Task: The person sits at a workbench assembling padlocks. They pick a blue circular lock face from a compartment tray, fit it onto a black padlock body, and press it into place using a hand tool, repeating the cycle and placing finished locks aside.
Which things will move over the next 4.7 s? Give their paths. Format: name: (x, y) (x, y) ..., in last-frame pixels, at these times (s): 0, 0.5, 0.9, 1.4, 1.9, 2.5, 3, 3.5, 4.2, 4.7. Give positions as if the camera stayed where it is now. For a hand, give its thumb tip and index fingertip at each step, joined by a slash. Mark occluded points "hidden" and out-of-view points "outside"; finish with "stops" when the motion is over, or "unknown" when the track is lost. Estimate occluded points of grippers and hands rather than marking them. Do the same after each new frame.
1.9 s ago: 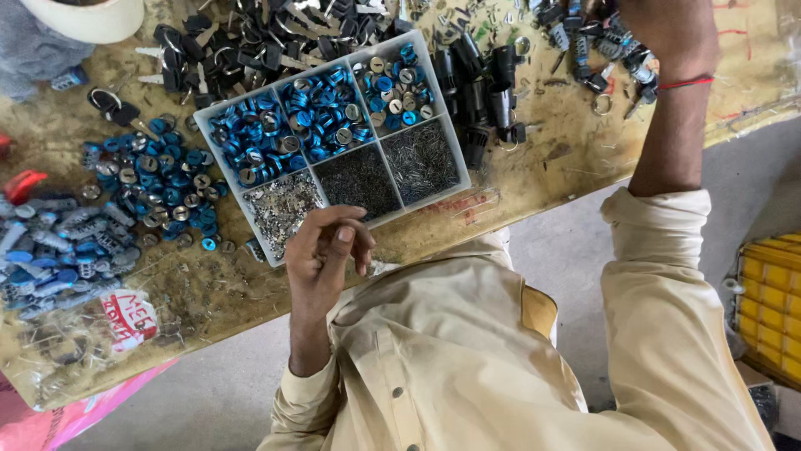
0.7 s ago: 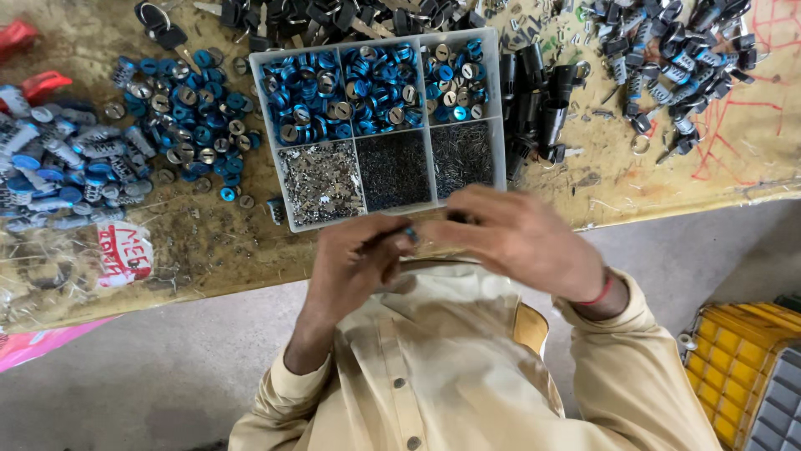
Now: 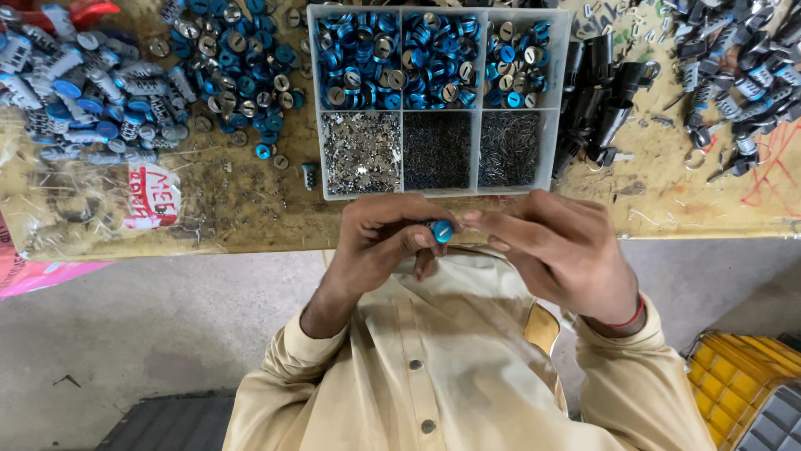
lock cylinder with blue face: (442, 231) (449, 228) (445, 228) hidden hidden hidden (446, 266) (448, 262) (449, 251) (450, 243)
black-headed keys on a ring: (590, 174) (581, 182) (474, 215) (414, 234) (473, 247) (450, 230) (694, 156) (495, 251) (446, 248) (458, 231)
left hand: (431, 234)/(446, 223) (436, 230)/(457, 222) (429, 226)/(448, 231) (425, 238)/(436, 244) (449, 252)/(467, 241) (452, 247)/(459, 248) (436, 275)/(449, 254) (447, 273)/(452, 245) (432, 260)/(444, 241) (435, 250)/(452, 252)
right hand: (507, 233)/(492, 214) (539, 194)/(584, 127) (468, 223)/(477, 183) (457, 243)/(419, 223) (483, 264)/(452, 223) (495, 238)/(475, 218) (683, 178)/(680, 162) (519, 261)/(519, 241) (465, 253)/(465, 238) (496, 212)/(497, 203)

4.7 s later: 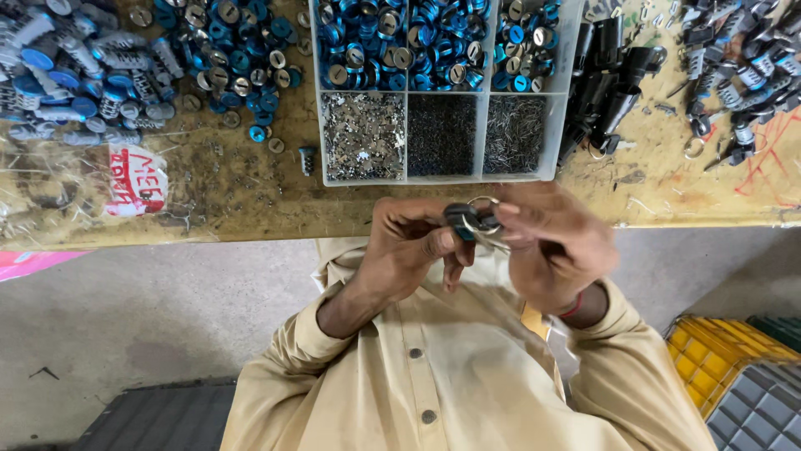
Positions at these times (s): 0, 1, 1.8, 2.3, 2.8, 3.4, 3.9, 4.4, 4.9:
lock cylinder with blue face: (463, 232) (454, 217) (457, 248) hidden hidden hidden hidden hidden hidden
black-headed keys on a ring: (477, 219) (499, 214) (485, 250) hidden hidden hidden hidden hidden hidden
lock cylinder with blue face: hidden hidden hidden hidden hidden (496, 189) (477, 218) (480, 237) (476, 235)
black-headed keys on a ring: hidden hidden hidden hidden hidden (529, 176) (515, 228) (501, 246) (520, 244)
left hand: (449, 239)/(465, 241) (451, 228)/(459, 207) (430, 218)/(453, 205) (462, 169)/(481, 156) (471, 174)/(490, 162) (497, 208)/(503, 173) (472, 223)/(487, 196) (479, 247)/(489, 226) (469, 241)/(483, 222)
right hand: (516, 200)/(521, 190) (499, 213)/(484, 209) (503, 257)/(487, 238) unknown

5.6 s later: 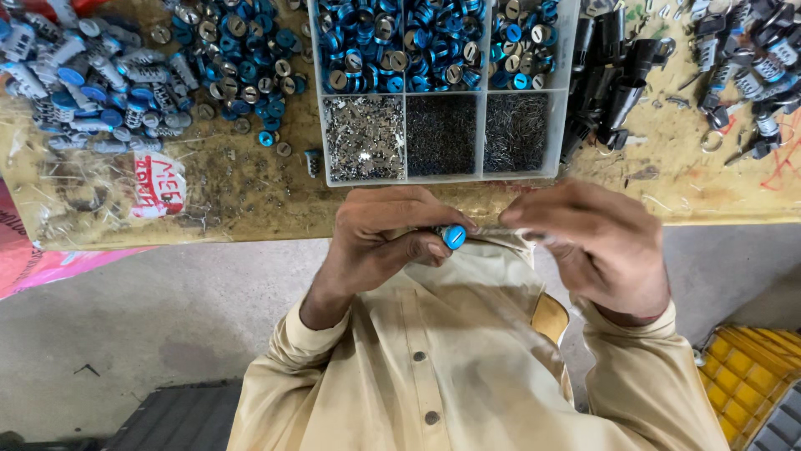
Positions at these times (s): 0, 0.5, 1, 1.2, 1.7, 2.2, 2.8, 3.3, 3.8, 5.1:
lock cylinder with blue face: (453, 236) (474, 226) (461, 221) (456, 219) (446, 222) (436, 226) (443, 225) (455, 218) (439, 220) hidden
black-headed keys on a ring: (532, 234) (539, 201) (482, 221) (492, 205) (445, 233) (474, 231) (517, 228) (496, 231) (568, 214) (442, 261)
left hand: (450, 254)/(461, 219) (459, 232)/(479, 221) (449, 225)/(462, 227) (441, 220)/(457, 221) (451, 229)/(457, 232) (427, 228)/(444, 215) (441, 237)/(447, 207) (435, 220)/(445, 194) (434, 231)/(444, 202) (449, 254)/(456, 254)
right hand: (546, 221)/(534, 215) (546, 202)/(551, 163) (485, 224)/(473, 199) (495, 213)/(489, 188) (479, 217)/(452, 215) (682, 186)/(735, 178) (499, 252)/(480, 223) (527, 241)/(535, 225) (575, 217)/(576, 187) (445, 257)/(437, 243)

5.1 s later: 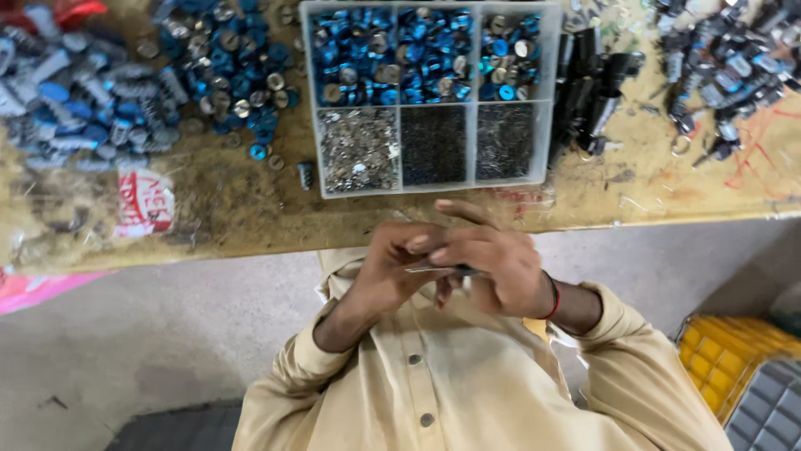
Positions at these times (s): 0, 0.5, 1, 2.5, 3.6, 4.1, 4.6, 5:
lock cylinder with blue face: hidden hidden hidden (449, 236) (359, 220) (297, 225) (229, 230) (282, 248)
black-headed keys on a ring: hidden hidden hidden (679, 144) (398, 231) (300, 152) (199, 69) (260, 58)
left hand: (451, 261)/(459, 261) (454, 182)/(474, 162) (452, 183)/(472, 168) (436, 235)/(457, 224) (358, 227)/(363, 200) (271, 220)/(251, 195) (205, 246)/(241, 213) (264, 260)/(297, 233)
right hand: (450, 264)/(444, 251) (612, 64)/(608, 40) (744, 45)/(766, 38) (623, 176)/(658, 115) (412, 229)/(362, 209) (310, 235)/(258, 198) (186, 83)/(191, 62) (231, 57)/(226, 63)

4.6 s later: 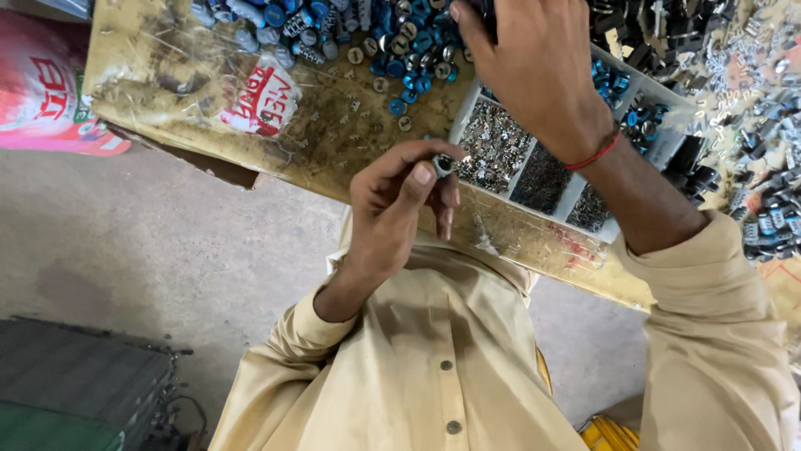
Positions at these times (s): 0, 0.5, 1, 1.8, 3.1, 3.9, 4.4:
lock cylinder with blue face: (442, 164) (478, 201) (515, 239) hidden hidden hidden hidden
black-headed keys on a ring: (486, 13) (560, 32) (566, 29) (488, 170) (695, 118) (722, 145) (704, 217)
left hand: (421, 169)/(453, 154) (464, 205)/(492, 194) (502, 238)/(525, 231) (482, 274)/(500, 278) (497, 281)/(513, 284) (548, 291)/(560, 290) (560, 287)/(571, 288)
right hand: (462, 18)/(484, 3) (534, 18)/(523, 20) (503, 12)/(524, 20) (462, 164)/(460, 151) (671, 124)/(670, 108) (696, 136)/(696, 130) (713, 169)/(722, 142)

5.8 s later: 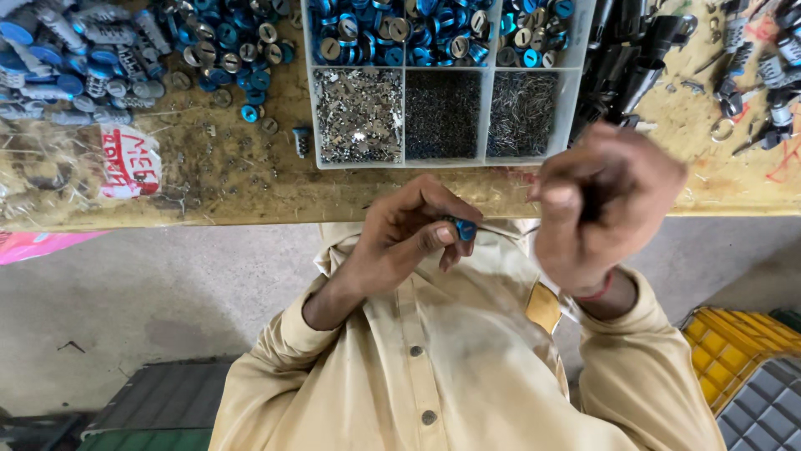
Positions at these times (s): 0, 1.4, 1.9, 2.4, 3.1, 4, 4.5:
lock cylinder with blue face: (461, 229) (496, 275) hidden hidden hidden hidden hidden
blue round lock face cap: (466, 229) (509, 277) hidden hidden hidden hidden hidden
lock cylinder with blue face: hidden hidden hidden outside (462, 217) (421, 229) (403, 237)
black-headed keys on a ring: hidden hidden hidden (784, 111) hidden (450, 234) (545, 202)
left hand: (449, 228)/(466, 216) (456, 218)/(467, 184) (449, 188)/(456, 164) (491, 214)/(510, 185) (457, 223)/(468, 209) (417, 237)/(427, 212) (396, 246)/(409, 223)
right hand: (557, 167)/(597, 115) (540, 294)/(505, 260) outside outside (541, 226)/(501, 213) (484, 236)/(460, 221) (519, 232)/(528, 186)

